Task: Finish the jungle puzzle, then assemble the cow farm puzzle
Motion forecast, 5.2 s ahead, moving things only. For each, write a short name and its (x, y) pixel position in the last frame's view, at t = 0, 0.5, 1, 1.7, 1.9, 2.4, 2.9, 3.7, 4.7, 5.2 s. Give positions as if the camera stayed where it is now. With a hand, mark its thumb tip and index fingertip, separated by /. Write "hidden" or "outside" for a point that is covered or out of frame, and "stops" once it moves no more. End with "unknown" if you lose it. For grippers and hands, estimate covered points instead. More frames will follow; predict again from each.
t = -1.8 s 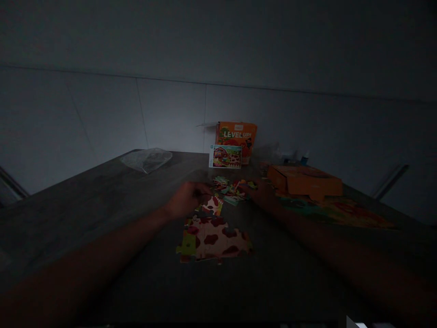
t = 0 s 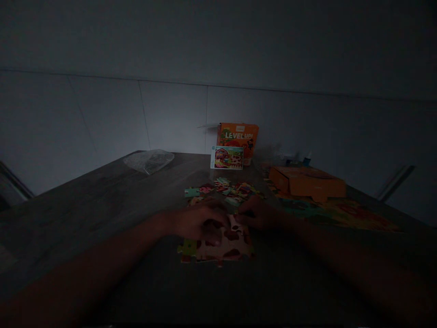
left hand: (222, 246)/(231, 233) (221, 246)/(231, 239) (222, 245)/(222, 235) (223, 247)/(226, 225) (222, 247)/(226, 225) (222, 246)/(226, 227) (222, 248)/(227, 227) (221, 248)/(226, 227) (221, 237)/(228, 239) (202, 218)/(206, 221)
right hand: (235, 220)/(252, 222) (236, 222)/(251, 224) (237, 223)/(249, 226) (235, 223)/(248, 224) (235, 223)/(249, 224) (236, 223)/(248, 224) (235, 223)/(248, 225) (236, 224)/(248, 224) (237, 225)/(243, 222) (239, 225)/(234, 228)

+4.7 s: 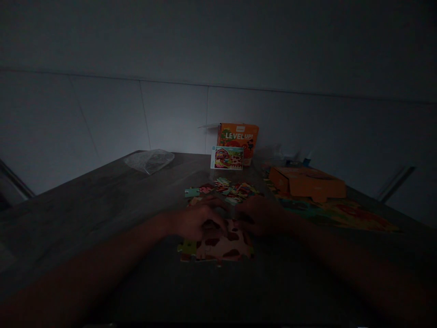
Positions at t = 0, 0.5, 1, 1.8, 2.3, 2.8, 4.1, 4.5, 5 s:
green puzzle piece with white and pink patches: hidden hidden hidden hidden hidden hidden (226, 192) (225, 193) (218, 200)
left hand: (221, 237)/(228, 239) (202, 218)/(206, 221) (200, 218)/(202, 218) (200, 216)/(201, 217) (200, 213)/(200, 216) (200, 209)/(202, 197) (219, 209)/(223, 189) (214, 201)/(221, 189) (216, 194)/(214, 194)
right hand: (237, 225)/(243, 222) (239, 225)/(234, 228) (240, 225)/(239, 225) (241, 225)/(235, 221) (241, 225)/(235, 220) (241, 224)/(235, 220) (236, 220)/(219, 197) (237, 213)/(222, 194) (236, 215)/(221, 195)

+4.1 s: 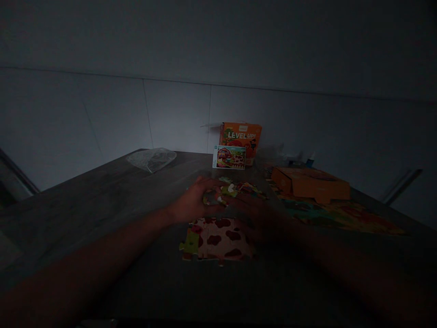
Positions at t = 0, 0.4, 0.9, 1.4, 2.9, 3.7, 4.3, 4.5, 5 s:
green puzzle piece with white and pink patches: (229, 191) (228, 192) (220, 199) (199, 191) hidden hidden hidden hidden hidden
blue puzzle piece: hidden hidden hidden hidden (248, 198) (231, 199) (228, 199) (226, 205) hidden
left hand: (221, 208)/(226, 189) (216, 200)/(223, 188) (219, 193)/(216, 193) (194, 184)/(191, 187) (212, 206)/(222, 192) (212, 196)/(215, 187) (200, 200)/(216, 185) (209, 208)/(231, 197) (211, 195)/(216, 197)
right hand: (238, 220)/(222, 197) (239, 213)/(224, 193) (238, 215)/(224, 195) (240, 209)/(230, 198) (243, 202)/(241, 190) (237, 208)/(232, 197) (235, 209)/(232, 200) (237, 209)/(231, 202) (237, 205)/(230, 192)

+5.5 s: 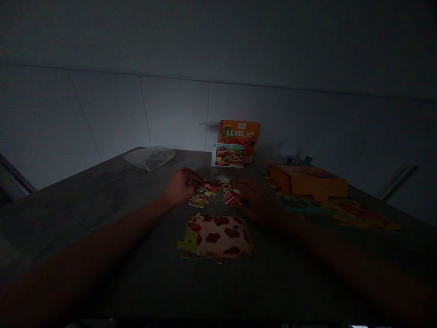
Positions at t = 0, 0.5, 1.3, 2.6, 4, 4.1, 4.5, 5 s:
green and brown cow-leg puzzle piece: hidden hidden (231, 196) (228, 196) (227, 203) (226, 208) (222, 220) (231, 218)
left hand: (195, 183)/(204, 186) (219, 199)/(228, 190) (206, 192)/(211, 190) (223, 214)/(222, 206) (226, 197)/(228, 201) (223, 198)/(226, 204) (224, 208)/(225, 205) (220, 219)/(218, 216)
right hand: (235, 202)/(230, 189) (233, 205)/(233, 184) (239, 195)/(239, 191) (242, 197)/(236, 188) (231, 205)/(235, 205) (232, 204)/(236, 206) (232, 217)/(225, 207) (237, 208)/(230, 201)

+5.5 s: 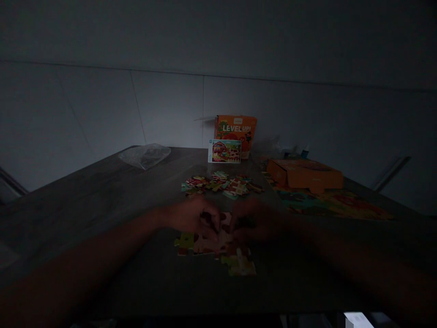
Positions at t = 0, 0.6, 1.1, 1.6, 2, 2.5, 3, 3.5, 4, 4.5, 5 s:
green and brown cow-leg puzzle piece: (239, 261) (241, 264) (247, 273) (248, 270) (248, 268) (247, 268) (247, 269) (246, 266) (242, 264) (235, 262) (217, 267)
left hand: (219, 245)/(215, 236) (222, 256)/(223, 252) (230, 259)/(231, 254) (231, 262)/(234, 265) (230, 262)/(230, 266) (230, 263)/(230, 262) (234, 304)/(244, 266) (229, 273)/(228, 269) (221, 277)/(226, 270) (210, 267)/(219, 261) (199, 237)/(211, 219)
right hand: (235, 235)/(233, 233) (252, 265)/(233, 250) (260, 281)/(246, 257) (259, 281)/(243, 253) (261, 269)/(250, 248) (258, 265)/(255, 246) (252, 251)/(241, 237) (246, 235)/(242, 228) (245, 236)/(247, 229) (245, 236)/(245, 230) (245, 233)/(247, 226)

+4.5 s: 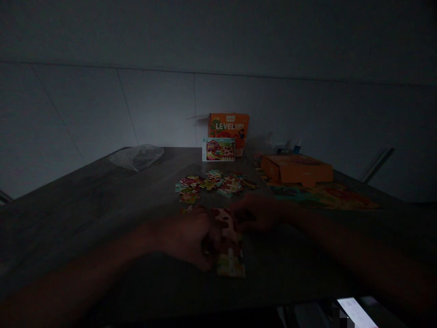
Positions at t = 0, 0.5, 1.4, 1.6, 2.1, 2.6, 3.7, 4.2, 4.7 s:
assembled cow puzzle section: (210, 232) (206, 229) (202, 230) (202, 231) (206, 228) stops
green and brown cow-leg puzzle piece: (230, 259) (212, 265) (220, 273) (227, 272) (226, 273) (218, 263) (201, 262) (196, 266) (197, 265)
left hand: (205, 266)/(214, 259) (194, 236)/(205, 218) (200, 243)/(205, 223) (189, 260)/(206, 226) (200, 254)/(215, 220) (200, 246)/(215, 225) (196, 236)/(210, 229) (198, 237)/(209, 230) (196, 249)/(213, 231)
right hand: (240, 233)/(239, 227) (240, 230)/(242, 223) (236, 292)/(214, 269) (242, 285)/(221, 259) (243, 284)/(226, 260) (236, 249)/(230, 242) (204, 290)/(206, 252) (207, 290)/(202, 254) (212, 285)/(204, 253)

